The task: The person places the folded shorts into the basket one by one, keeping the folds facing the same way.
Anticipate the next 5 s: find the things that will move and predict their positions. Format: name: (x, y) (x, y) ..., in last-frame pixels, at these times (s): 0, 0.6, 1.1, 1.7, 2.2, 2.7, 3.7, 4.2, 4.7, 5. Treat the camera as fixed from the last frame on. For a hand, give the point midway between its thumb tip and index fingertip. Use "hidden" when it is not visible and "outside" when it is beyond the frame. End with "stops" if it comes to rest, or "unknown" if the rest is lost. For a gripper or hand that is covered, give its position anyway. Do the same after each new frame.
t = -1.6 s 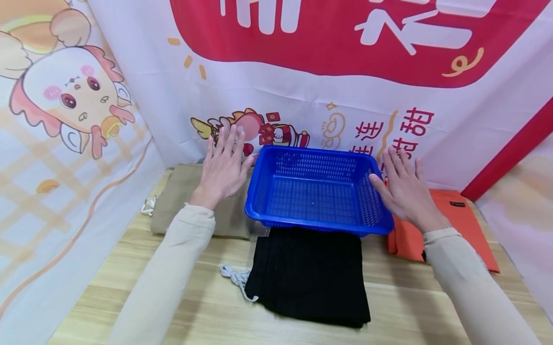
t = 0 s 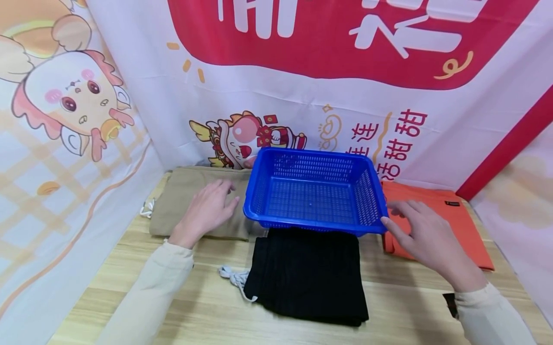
folded black shorts: (308, 275) (308, 275) (308, 275) (308, 275) (308, 275) (308, 274) (310, 277) (312, 281) (316, 283) (319, 280)
left hand: (234, 193) (236, 212) (244, 232) (255, 247) (264, 251) (268, 248) (278, 255) stops
right hand: (379, 213) (374, 241) (363, 253) (351, 261) (347, 261) (340, 249) (343, 242) (336, 259) (344, 255) (347, 259)

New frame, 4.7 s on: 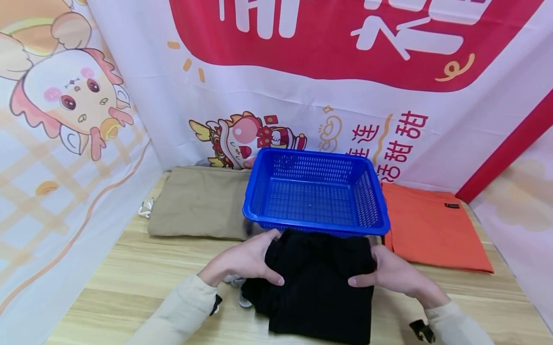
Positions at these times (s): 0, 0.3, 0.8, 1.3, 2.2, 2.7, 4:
folded black shorts: (315, 285) (318, 282) (323, 261) (323, 245) (321, 207) (326, 185) (321, 172)
left hand: (280, 257) (280, 257) (274, 233) (275, 213) (280, 184) (287, 160) (286, 155)
right hand: (344, 257) (347, 261) (358, 241) (364, 219) (362, 193) (364, 174) (352, 161)

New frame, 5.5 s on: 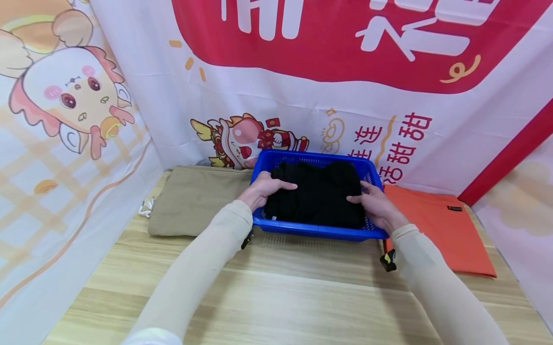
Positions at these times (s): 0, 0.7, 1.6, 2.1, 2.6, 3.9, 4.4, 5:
left hand: (278, 178) (278, 181) (276, 184) (279, 181) (297, 196) (296, 196) (295, 192) (286, 187)
right hand: (349, 188) (346, 191) (346, 194) (339, 194) (329, 203) stops

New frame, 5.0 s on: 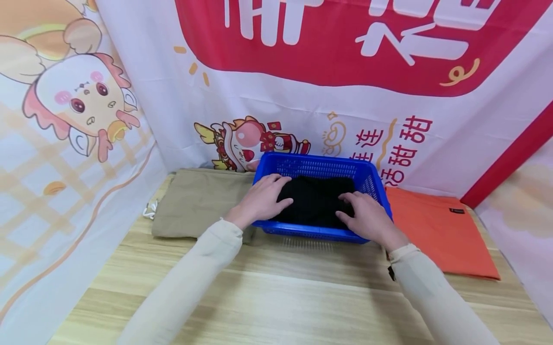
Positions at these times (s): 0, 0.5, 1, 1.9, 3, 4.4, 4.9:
folded khaki shorts: (204, 204) (204, 204) (204, 204) (204, 204) (207, 214) (205, 241) (203, 240)
left hand: (288, 189) (264, 187) (234, 183) (184, 186) (179, 205) (171, 227) (171, 226)
right hand: (333, 205) (334, 213) (330, 227) (324, 253) (316, 265) (277, 269) (258, 265)

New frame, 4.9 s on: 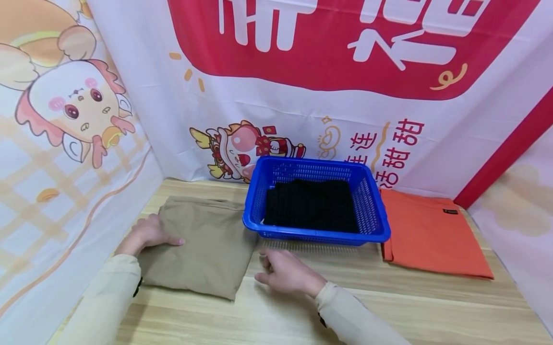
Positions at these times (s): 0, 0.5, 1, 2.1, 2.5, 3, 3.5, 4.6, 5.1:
folded khaki shorts: (200, 244) (199, 245) (199, 245) (196, 246) (191, 247) (187, 239) (179, 231) (196, 211) (229, 203)
left hand: (166, 232) (168, 231) (169, 231) (173, 236) (172, 232) (165, 224) (159, 216) (171, 191) (199, 185)
right hand: (255, 269) (248, 262) (244, 248) (230, 248) (225, 254) (215, 248) (207, 245) (218, 229) (258, 215)

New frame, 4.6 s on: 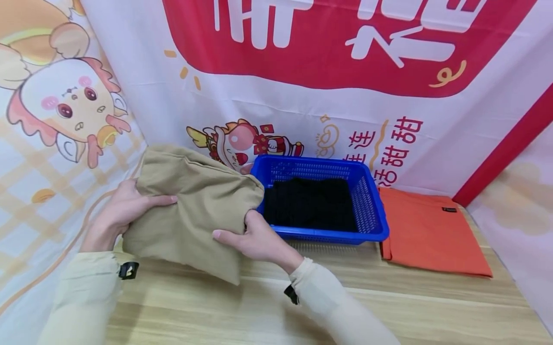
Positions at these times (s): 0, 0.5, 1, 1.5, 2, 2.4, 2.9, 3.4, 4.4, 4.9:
folded khaki shorts: (192, 211) (225, 203) (260, 200) (281, 203) (304, 198) (323, 179) (331, 167) (326, 181) (317, 191) (315, 195)
left hand: (167, 191) (195, 185) (225, 182) (245, 185) (261, 178) (279, 160) (287, 149) (286, 163) (278, 174) (275, 175)
right hand: (215, 229) (255, 215) (303, 190) (326, 184) (348, 175) (364, 158) (369, 150) (360, 167) (349, 178) (347, 181)

